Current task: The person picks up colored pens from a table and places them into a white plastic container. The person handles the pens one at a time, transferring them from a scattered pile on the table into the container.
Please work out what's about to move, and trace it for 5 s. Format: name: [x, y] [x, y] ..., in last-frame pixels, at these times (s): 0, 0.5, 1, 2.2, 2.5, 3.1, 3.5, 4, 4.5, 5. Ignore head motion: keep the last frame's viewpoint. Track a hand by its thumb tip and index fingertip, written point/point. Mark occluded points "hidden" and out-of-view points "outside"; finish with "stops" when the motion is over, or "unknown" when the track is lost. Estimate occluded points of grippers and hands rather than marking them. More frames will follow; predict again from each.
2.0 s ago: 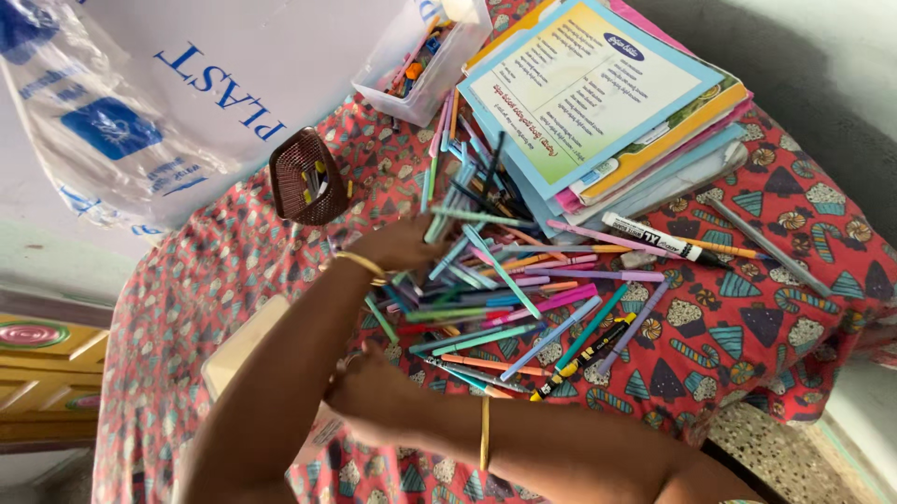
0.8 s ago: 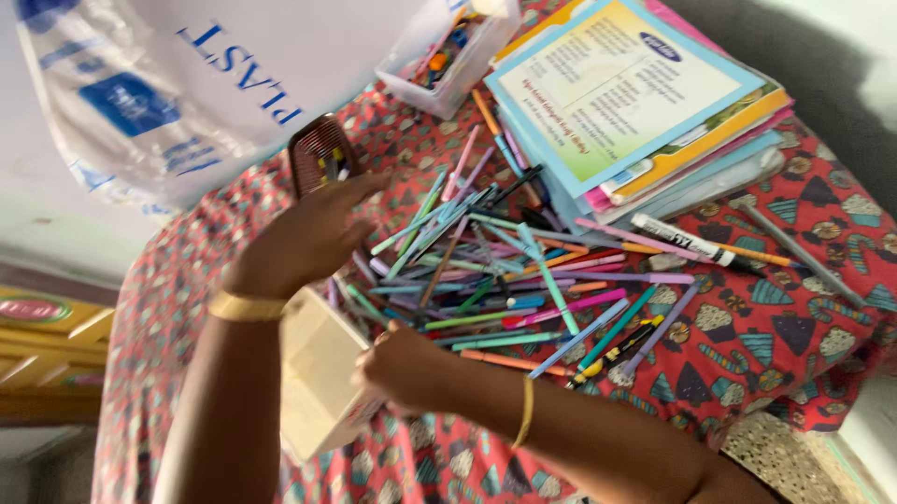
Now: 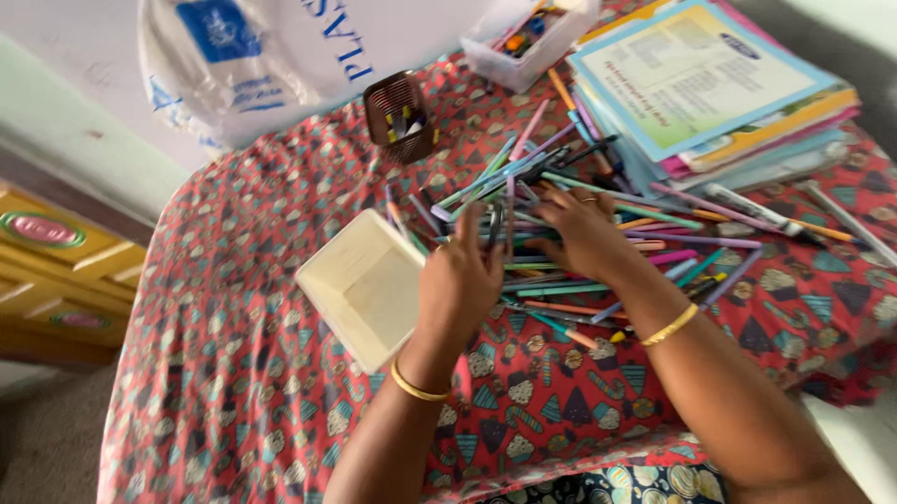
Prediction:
dark gray pen: [495, 228] [391, 288] hidden [421, 280] hidden hidden hidden hidden hidden hidden
clear pen with black cap: hidden [533, 209] [529, 202] [509, 207] [457, 214] [378, 273] [325, 271] [401, 297] stops
clear pen with dark tip: hidden hidden hidden hidden hidden hidden hidden [476, 264] [448, 234] [401, 304]
brown pen with lilac cap: [510, 217] [510, 217] [510, 217] [510, 217] hidden hidden hidden hidden hidden [508, 295]
left hand: [487, 253]/[475, 226] [400, 278]/[372, 248] [414, 241]/[415, 207] [412, 294]/[408, 288] [387, 239]/[387, 239] [364, 247]/[372, 259] [317, 247]/[333, 257] [392, 261]/[390, 274] [430, 248]/[435, 227] [404, 306]/[388, 291]
right hand: [538, 246]/[538, 214] [548, 240]/[538, 227] [542, 222]/[535, 214] [528, 214]/[529, 194] [477, 217]/[477, 202] [494, 266]/[485, 233] [493, 283]/[484, 264] [505, 249]/[495, 252] [460, 229]/[457, 220] [511, 307]/[504, 272]

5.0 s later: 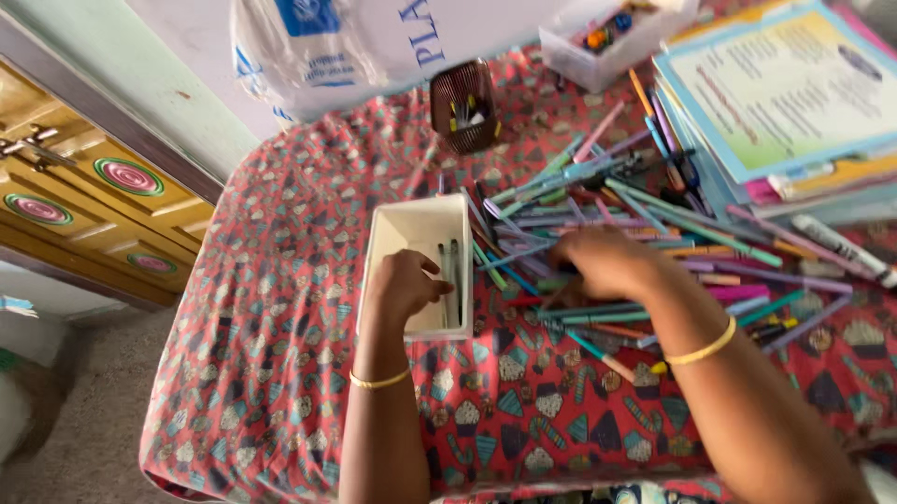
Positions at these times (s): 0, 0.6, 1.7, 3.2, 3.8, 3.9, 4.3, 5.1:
brown pen with lilac cap: [558, 291] [518, 214] [452, 265] hidden hidden hidden hidden hidden
gray-blue pen: [521, 255] [521, 255] hidden [448, 270] stops
purple pen: hidden hidden hidden [521, 254] [478, 226] [440, 212] [433, 254] hidden
left hand: [446, 285]/[431, 268] [509, 227]/[501, 196] [428, 251]/[440, 211] [443, 255]/[451, 250] [461, 209]/[459, 190] [424, 198]/[420, 180] [443, 224]/[426, 210] [448, 226]/[437, 212]
right hand: [559, 304]/[556, 267] [545, 212]/[534, 200] [554, 247]/[546, 248] [534, 244]/[531, 240] [493, 248]/[489, 220] [497, 242]/[498, 209] [535, 278]/[549, 260] [546, 268]/[542, 247]

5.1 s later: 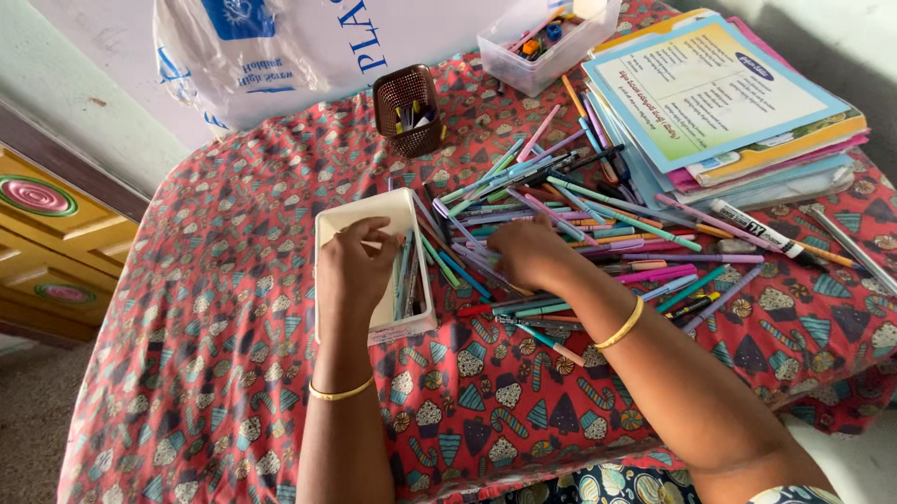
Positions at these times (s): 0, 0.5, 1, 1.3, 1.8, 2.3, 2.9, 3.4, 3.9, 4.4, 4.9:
green pen with purple cap: [507, 280] [496, 224] [389, 217] [377, 251] [371, 285] [355, 293] stops
pale pen with bright blue cap: hidden [507, 189] [501, 203] [490, 222] [484, 227] [423, 219] [374, 266] [389, 271] hidden hidden hidden
lavender and blue pens: hidden hidden hidden hidden hidden hidden [472, 231] [458, 232] [451, 226] [409, 206] [378, 271]
left hand: [398, 235]/[385, 222] [465, 234]/[457, 213] [393, 224]/[390, 203] [373, 260]/[376, 235] [386, 240]/[388, 231] [404, 230]/[399, 212] [381, 245]/[365, 242] [376, 240]/[371, 229] [416, 234]/[412, 218] [401, 225]/[393, 221] [389, 288]/[367, 287]
right hand: [500, 270]/[494, 251] [504, 179]/[496, 175] [505, 175]/[493, 179] [491, 192]/[480, 194] [483, 194]/[474, 200] [472, 207]/[463, 213] [473, 231]/[483, 216] [474, 239]/[478, 234] [509, 220]/[491, 215] [478, 197]/[475, 174] [495, 310]/[480, 278]

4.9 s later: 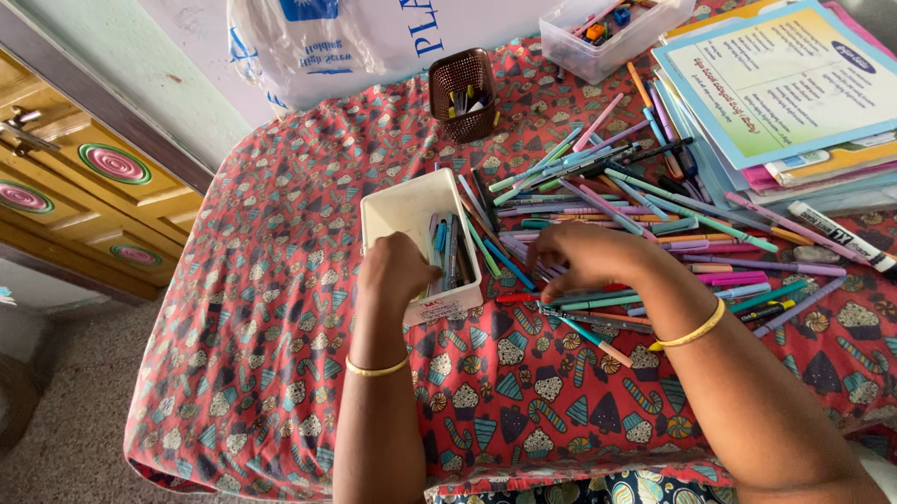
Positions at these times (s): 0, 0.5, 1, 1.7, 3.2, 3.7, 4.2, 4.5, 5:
red-capped pen: [537, 297] [537, 288] [535, 224] [413, 231] hidden hidden [461, 239] stops
gray pen with light blue cap: hidden hidden hidden hidden [565, 223] [536, 218] [442, 247] [452, 248] hidden
periwinkle pen: hidden hidden hidden hidden hidden hidden [534, 258] [536, 261] [543, 199]
left hand: [439, 272]/[417, 268] [445, 274]/[431, 266] [458, 210]/[455, 206] [395, 185]/[398, 200] [467, 206]/[465, 196] [531, 230]/[525, 218] [448, 244]/[433, 255] [455, 259]/[434, 266] [482, 215]/[478, 213]
right hand: [545, 303]/[531, 270] [550, 295]/[544, 281] [535, 224]/[525, 215] [532, 233]/[534, 227] [568, 192]/[562, 179] [552, 179]/[545, 168] [538, 267]/[546, 239] [541, 277]/[546, 255] [549, 197]/[540, 191]

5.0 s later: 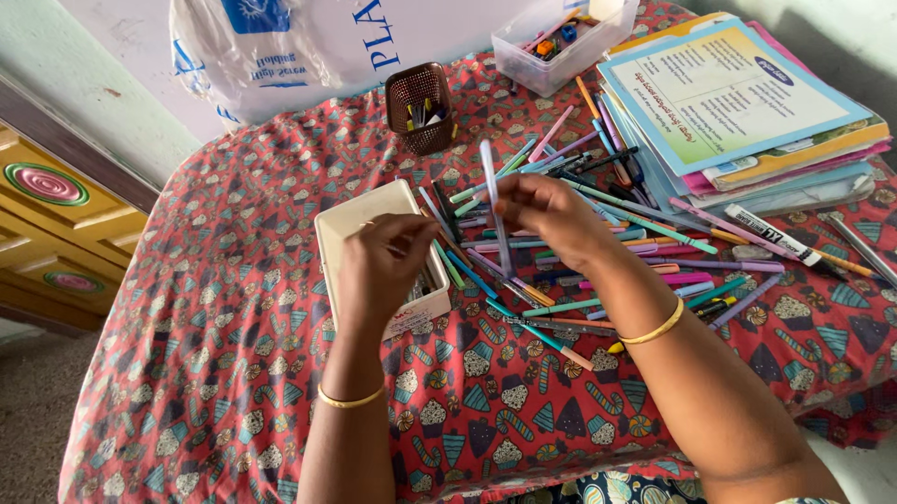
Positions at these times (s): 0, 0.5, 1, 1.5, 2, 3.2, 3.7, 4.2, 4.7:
periwinkle pen: [496, 207] [451, 189] [376, 254] [385, 273] hidden hidden hidden hidden hidden
lilac pen with orange cap: [513, 279] [513, 279] [513, 279] [495, 270] [489, 180] [381, 274] [380, 277] [378, 281] hidden
teal-blue pen: [471, 273] [471, 273] [471, 273] [471, 273] [471, 273] [463, 262] [475, 207] [379, 212] [361, 252]
left hand: [434, 228]/[431, 225] [450, 235]/[442, 223] [357, 245]/[374, 239] [375, 246]/[383, 236] [453, 224]/[462, 229] [378, 258]/[362, 258] [409, 222]/[399, 215] [381, 210]/[381, 214] [373, 247]/[350, 262]
right hand: [501, 205]/[493, 200] [482, 212]/[471, 201] [494, 286]/[498, 261] [498, 275]/[505, 260] [503, 192]/[491, 182] [474, 283]/[483, 266] [483, 218]/[480, 209] [458, 239]/[450, 214] [460, 259]/[466, 243]

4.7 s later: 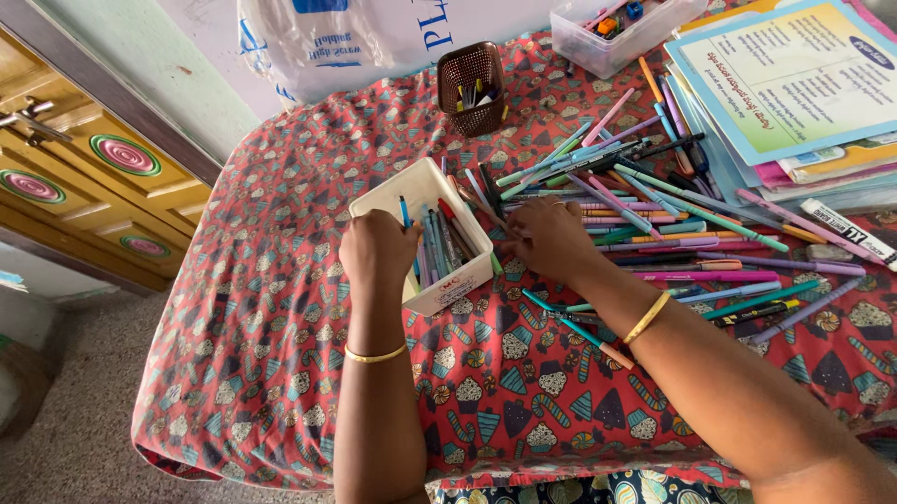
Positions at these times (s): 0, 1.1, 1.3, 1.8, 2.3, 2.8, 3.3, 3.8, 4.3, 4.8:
teal-blue pen: [409, 231] hidden hidden hidden hidden [410, 250] stops
mint green pen: hidden [480, 235] [488, 233] [504, 246] [498, 240] [515, 210] [497, 212] [535, 183] [410, 183] [425, 243]
left hand: [421, 226]/[398, 239] [419, 195]/[414, 198] [422, 196]/[417, 198] [460, 203]/[454, 205] [467, 206]/[463, 203] [501, 216]/[499, 191] [465, 199]/[465, 190] [473, 201]/[467, 189] [407, 181]/[417, 182] [435, 232]/[408, 239]
right hand: [507, 245]/[514, 229] [492, 277]/[506, 261] [507, 268]/[522, 264] [547, 216]/[553, 213] [521, 256]/[522, 245] [537, 185]/[535, 185] [523, 230]/[521, 198] [544, 192]/[537, 194] [516, 209]/[499, 183] [526, 195]/[516, 182]

